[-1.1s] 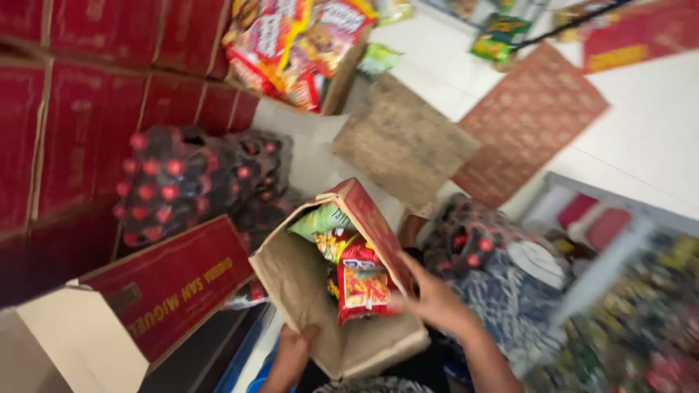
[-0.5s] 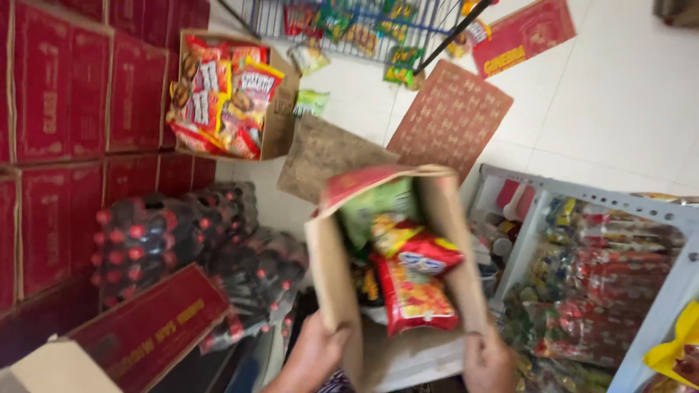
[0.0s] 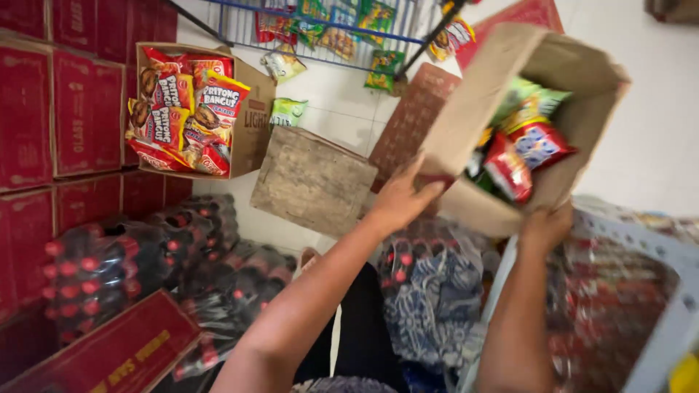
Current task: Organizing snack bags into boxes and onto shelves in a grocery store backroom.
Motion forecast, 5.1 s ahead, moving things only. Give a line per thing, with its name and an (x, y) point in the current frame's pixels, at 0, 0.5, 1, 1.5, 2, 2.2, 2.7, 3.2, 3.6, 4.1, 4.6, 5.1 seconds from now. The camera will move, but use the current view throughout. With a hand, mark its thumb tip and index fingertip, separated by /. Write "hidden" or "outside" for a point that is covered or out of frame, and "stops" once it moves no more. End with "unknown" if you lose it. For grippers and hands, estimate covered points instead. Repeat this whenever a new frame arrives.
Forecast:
red cardboard box with a few snack bags: (519, 131) (499, 95) (464, 106) stops
wood-topped red crate: (313, 180) (313, 180) (315, 176) (283, 222) (248, 230) stops
brown LIGHT box full of red and yellow snack bags: (199, 111) (199, 111) (199, 111) (199, 111) (169, 123) (183, 115) (209, 105) (325, 123) (418, 156) (413, 165) (385, 161) (377, 138)
left hand: (437, 188)/(417, 156) (286, 231)/(283, 237) (277, 207)/(289, 207) (258, 251)/(270, 245) (224, 243)/(197, 256) (189, 215)/(158, 222) (171, 142)/(171, 137) (274, 172)/(259, 157) (364, 210)/(352, 197) (360, 218)/(341, 191) (323, 227)/(308, 208) (320, 197)/(308, 182)
right hand: (552, 207)/(560, 194) (465, 124)/(472, 111) (328, 137)/(340, 134) (295, 185)/(303, 176) (206, 143)/(229, 119) (222, 138)/(232, 121) (270, 93)/(267, 78) (378, 153)/(379, 145) (459, 207)/(463, 206) (449, 214)/(447, 212) (427, 214)/(430, 213) (419, 184)/(422, 181)

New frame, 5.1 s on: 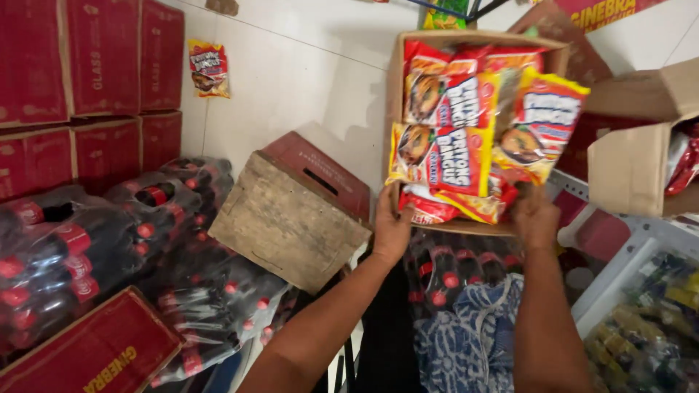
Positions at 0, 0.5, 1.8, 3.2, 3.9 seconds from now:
wood-topped red crate: (293, 215) (293, 215) (220, 207) (144, 319) (144, 319)
brown LIGHT box full of red and yellow snack bags: (478, 131) (530, 116) (500, 125) stops
blue and white patterned cloth: (470, 338) (470, 338) hidden (474, 350) outside
left hand: (408, 205)/(394, 182) (440, 188)/(424, 146) (246, 233)/(250, 229) (318, 291)/(309, 263) outside/(292, 389)
right hand: (526, 198)/(529, 195) (556, 191)/(577, 173) (268, 166)/(270, 149) (483, 367)/(507, 358) outside

